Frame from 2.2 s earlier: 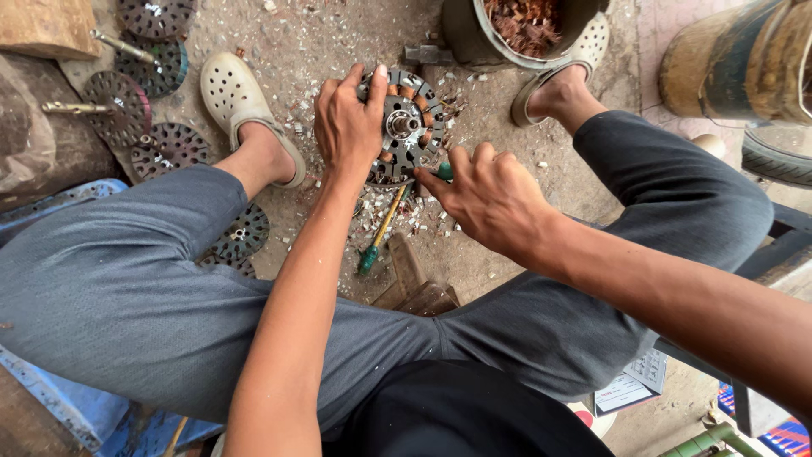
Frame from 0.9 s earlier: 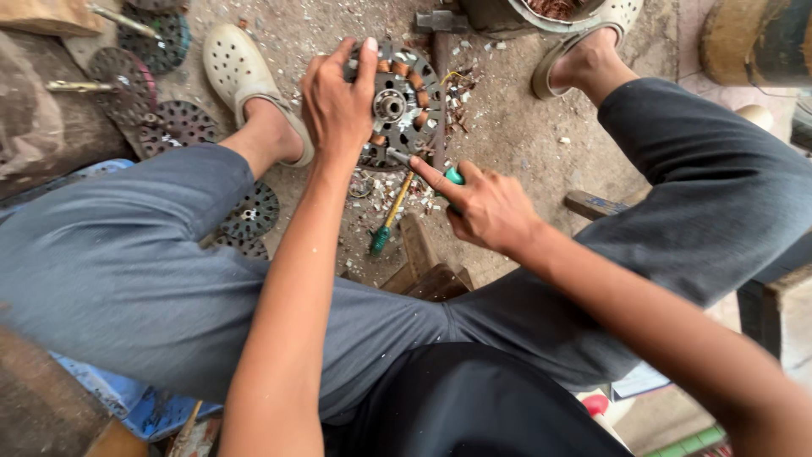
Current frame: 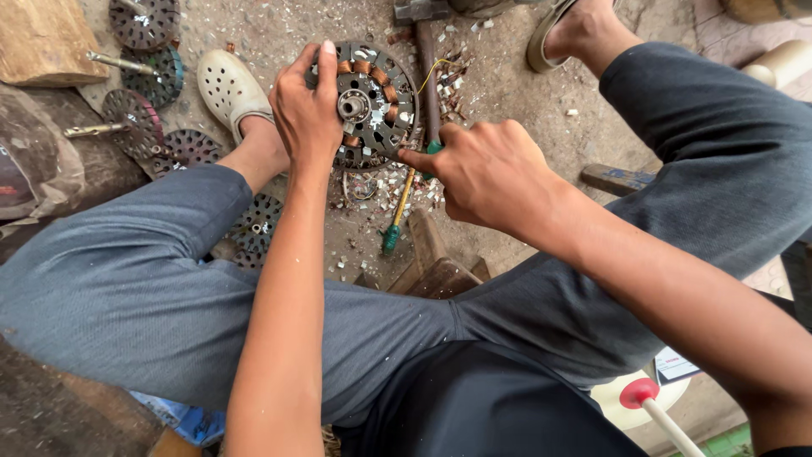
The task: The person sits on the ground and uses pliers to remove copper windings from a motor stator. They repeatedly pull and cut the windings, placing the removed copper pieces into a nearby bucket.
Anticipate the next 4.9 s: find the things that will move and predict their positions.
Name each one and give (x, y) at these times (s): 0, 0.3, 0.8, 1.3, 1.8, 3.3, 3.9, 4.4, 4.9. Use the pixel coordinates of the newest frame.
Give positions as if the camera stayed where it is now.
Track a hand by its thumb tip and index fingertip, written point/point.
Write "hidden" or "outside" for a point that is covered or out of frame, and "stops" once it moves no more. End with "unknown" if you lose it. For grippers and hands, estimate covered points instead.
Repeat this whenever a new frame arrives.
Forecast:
round motor stator with copper coils: (357, 105) (355, 111) (355, 108) (351, 113) (363, 111) hidden (369, 157) (383, 167) (391, 147)
green-handled needle-nose pliers: (429, 152) (427, 158) (435, 211) (422, 162) (432, 174) hidden hidden hidden (525, 199)
left hand: (328, 46)/(315, 45) (327, 50)/(315, 48) (322, 53)/(314, 52) (317, 56)/(310, 53) (332, 59)/(328, 59) (378, 159)/(366, 161) (356, 142)/(347, 124) (387, 144)/(384, 133) (396, 137)/(388, 106)
right hand: (458, 183)/(401, 148) (448, 195)/(395, 152) (459, 227)/(405, 198) (434, 204)/(392, 155) (441, 200)/(406, 153) (540, 181)/(536, 163) (605, 101)/(601, 71) (591, 110)/(583, 74) (526, 232)/(499, 189)

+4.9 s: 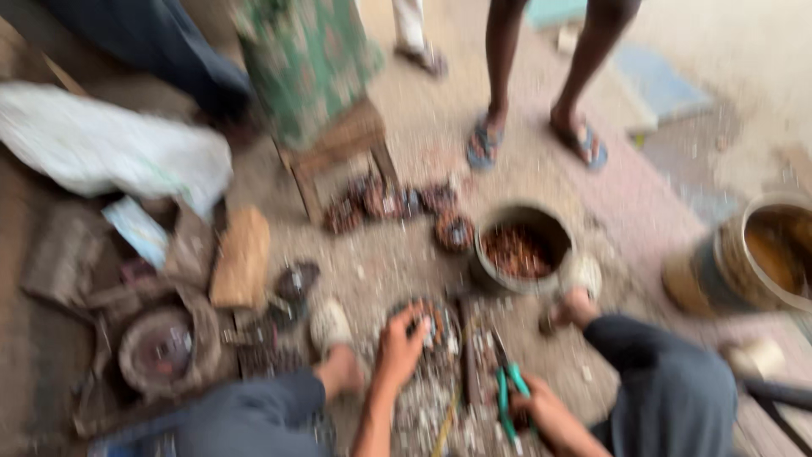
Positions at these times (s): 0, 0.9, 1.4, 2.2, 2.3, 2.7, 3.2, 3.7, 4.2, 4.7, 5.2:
round motor stator with copper coils: (422, 330) (414, 299) stops
green-handled needle-nose pliers: (509, 378) (458, 355) (450, 352) (447, 358) (447, 356) (437, 355) (435, 332) (430, 339) (436, 362) (440, 354) (442, 333)
left hand: (427, 323)/(424, 307) (391, 273)/(389, 272) (394, 272)/(392, 272) (395, 270)/(393, 271) (395, 270)/(394, 270) (395, 270)/(394, 269) (388, 276)/(387, 277) stops
right hand: (511, 402)/(492, 371) (472, 380)/(460, 361) (459, 370)/(449, 343) (449, 379)/(447, 359) (447, 379)/(444, 356) (442, 374)/(429, 331) (441, 360)/(425, 316) (441, 358)/(422, 317) (435, 385)/(424, 328) (439, 382)/(436, 321) (457, 344)/(426, 326)

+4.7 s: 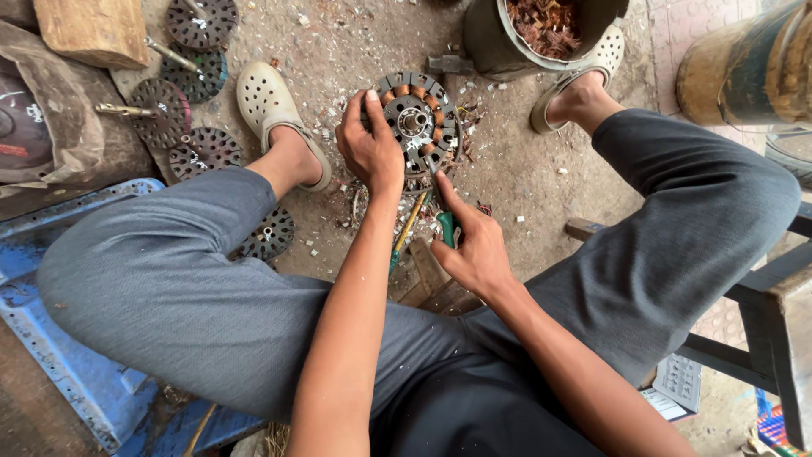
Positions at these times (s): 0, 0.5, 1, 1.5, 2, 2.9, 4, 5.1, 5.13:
green-handled needle-nose pliers: (445, 213) (449, 184) (465, 202) (471, 193) (470, 243) (451, 194) (505, 210) (462, 198) (462, 198)
right hand: (442, 246)/(443, 169) (470, 201)/(426, 173) (478, 229)/(431, 175) (473, 220)/(465, 147) (478, 269)/(439, 210) (471, 223)/(434, 169) (496, 217)/(518, 159) (482, 228)/(464, 179) (480, 225)/(464, 178)

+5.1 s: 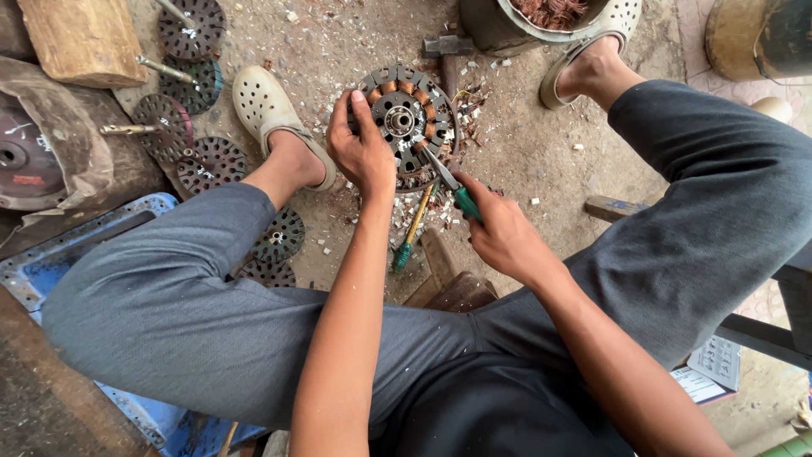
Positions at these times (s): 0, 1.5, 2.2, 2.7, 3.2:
green-handled needle-nose pliers: (458, 193) (468, 189) (633, 31) (502, 140) (482, 156)
small copper wire coil: (420, 146) (438, 155) outside hidden hidden
right hand: (478, 219)/(459, 173) (468, 197)/(475, 190) (592, 55)/(600, 38) (495, 161)/(499, 162) (491, 173)/(489, 169)

